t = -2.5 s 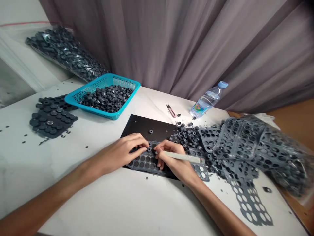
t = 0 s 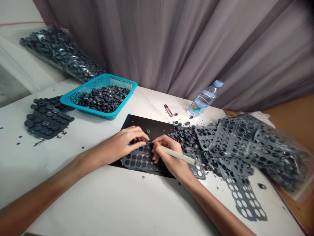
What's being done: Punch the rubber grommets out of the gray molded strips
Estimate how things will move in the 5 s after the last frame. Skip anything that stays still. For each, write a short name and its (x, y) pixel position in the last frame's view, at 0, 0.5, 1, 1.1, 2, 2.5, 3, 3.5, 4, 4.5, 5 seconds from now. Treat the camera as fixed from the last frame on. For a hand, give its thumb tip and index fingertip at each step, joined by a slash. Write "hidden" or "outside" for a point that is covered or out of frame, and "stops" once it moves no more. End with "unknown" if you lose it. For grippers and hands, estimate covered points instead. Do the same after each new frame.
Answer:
gray perforated rubber strip: (157, 159) (154, 160) (154, 159) (156, 158) (159, 160) (161, 160) (168, 160) (170, 160) (166, 160) (171, 158) (198, 164)
white stick tool: (176, 154) (171, 151) (170, 152) (172, 152) (181, 166) (188, 148) (202, 165) (201, 149) (192, 163) (214, 159) (243, 179)
black rubber grommet: (148, 142) (146, 144) (147, 140) (135, 119) (153, 143) (158, 138) hidden hidden hidden hidden hidden
left hand: (146, 141)/(150, 141) (142, 145)/(149, 142) (145, 133)/(144, 136) (136, 121)/(136, 122) (150, 138)/(156, 141) (159, 134)/(162, 135) (161, 135)/(162, 134) (146, 143)/(142, 144) (150, 139)/(146, 141) (151, 139)/(147, 140) (183, 171)/(176, 134)
right hand: (155, 145)/(154, 147) (153, 144)/(153, 146) (152, 146)/(152, 148) (152, 145)/(153, 147) (175, 148)/(173, 145) (186, 135)/(184, 132) (189, 153)/(187, 147) (199, 138)/(197, 135) (179, 151)/(178, 150) (196, 144)/(196, 145) (198, 147)/(197, 149)

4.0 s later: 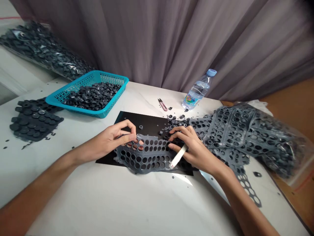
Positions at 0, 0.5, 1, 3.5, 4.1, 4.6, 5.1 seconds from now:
gray perforated rubber strip: (151, 154) (157, 152) (178, 156) (253, 122) stops
white stick tool: (179, 155) (201, 150) (215, 168) (303, 160) (169, 152) (168, 148) (168, 148)
black rubber grommet: (141, 127) (141, 127) (141, 127) (153, 130) (153, 132) (153, 130) (151, 128)
left hand: (138, 134)/(135, 136) (137, 134)/(135, 136) (171, 164)/(166, 127) (153, 134)/(153, 126) (153, 129)/(158, 127) (151, 126)/(159, 126) (152, 130)/(155, 123)
right hand: (172, 145)/(170, 143) (187, 136)/(188, 137) (187, 139)/(186, 141) (287, 122)/(248, 109) (166, 157)/(171, 151) (160, 101)/(164, 101) (165, 100)/(164, 102)

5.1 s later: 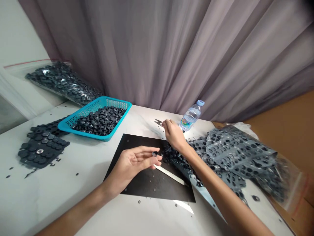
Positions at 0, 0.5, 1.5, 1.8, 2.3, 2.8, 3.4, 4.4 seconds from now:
pink thread snips: (161, 123) (167, 156) (167, 163) (168, 162) (168, 163) (168, 163) (169, 164) (177, 153)
black rubber grommet: (155, 155) (157, 154) (159, 163) stops
left hand: (157, 157)/(158, 149) (156, 158)/(157, 149) (160, 168)/(163, 159) (160, 168)/(163, 158) (160, 168)/(164, 158) (161, 169)/(164, 160) (161, 170)/(165, 161) (161, 172)/(163, 161)
right hand: (165, 124)/(163, 126) (174, 164)/(165, 154) (174, 170)/(168, 156) (175, 170)/(169, 155) (175, 170)/(168, 156) (176, 170)/(169, 156) (176, 171)/(171, 157) (183, 161)/(180, 147)

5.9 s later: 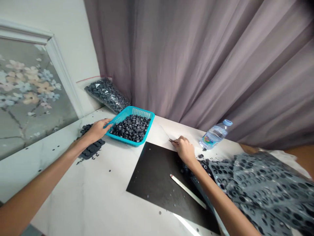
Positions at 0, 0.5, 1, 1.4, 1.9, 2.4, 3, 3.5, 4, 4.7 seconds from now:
pink thread snips: (174, 142) (176, 144) (178, 147) stops
teal basket of grommets: (130, 126) (143, 159) (147, 166) stops
black rubber grommet: hidden hidden hidden hidden (136, 171) (135, 157) (137, 157) (136, 159) (144, 172) hidden
left hand: (116, 124)/(115, 122) (117, 158)/(117, 152) (129, 152)/(125, 153) (132, 179)/(132, 174) (131, 172)/(134, 168) (135, 153)/(139, 157) (135, 151)/(141, 158) (134, 151)/(140, 158) (138, 173)/(143, 174) (137, 180)/(143, 174)
right hand: (174, 142)/(175, 144) (171, 146)/(167, 143) (188, 167)/(186, 161) (196, 179)/(193, 173) (194, 181)/(192, 175) (192, 182)/(189, 176) (193, 185)/(189, 176) (192, 185)/(187, 177) (194, 183)/(188, 178) (195, 184)/(190, 178)

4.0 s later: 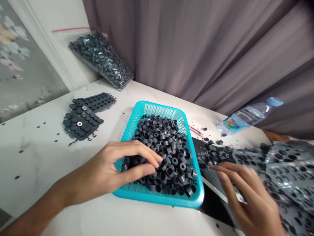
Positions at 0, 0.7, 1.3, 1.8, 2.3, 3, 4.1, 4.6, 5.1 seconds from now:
black rubber grommet: hidden (156, 169) (152, 159) (154, 157) (169, 164) hidden hidden hidden hidden
left hand: (150, 167)/(156, 167) (147, 173)/(156, 166) (147, 162)/(155, 153) (149, 156)/(155, 154) (163, 163)/(171, 160) (173, 165)/(171, 166) (171, 173)/(171, 177) (169, 174)/(172, 177) (167, 169)/(169, 165)
right hand: (221, 178)/(213, 170) (224, 179)/(217, 171) (222, 180)/(215, 171) (221, 179)/(212, 171) (218, 188)/(218, 173) (249, 169)/(247, 161) (237, 173)/(234, 162) (241, 173)/(236, 165) (241, 174)/(236, 167)

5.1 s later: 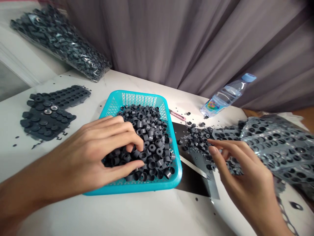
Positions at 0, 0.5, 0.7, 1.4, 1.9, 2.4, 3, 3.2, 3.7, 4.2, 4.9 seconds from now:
black rubber grommet: hidden hidden hidden (147, 144) (143, 148) (144, 163) (143, 162) (143, 157) (146, 158) (146, 156) hidden
left hand: (137, 157)/(139, 152) (139, 159)/(142, 151) (138, 159)/(143, 152) (138, 149)/(145, 141) (141, 154)/(146, 147) (142, 167)/(148, 160) (141, 175)/(149, 159) (138, 167)/(150, 152) (142, 169)/(152, 154) (140, 158)/(149, 151) (118, 112)/(117, 108)
right hand: (213, 150)/(210, 144) (213, 151)/(210, 144) (212, 151)/(209, 144) (213, 152)/(209, 145) (199, 166)/(190, 157) (170, 172)/(153, 163) (167, 169)/(154, 164) (165, 168)/(156, 165) (172, 170)/(167, 168) (177, 166)/(172, 165) (181, 172)/(179, 156)

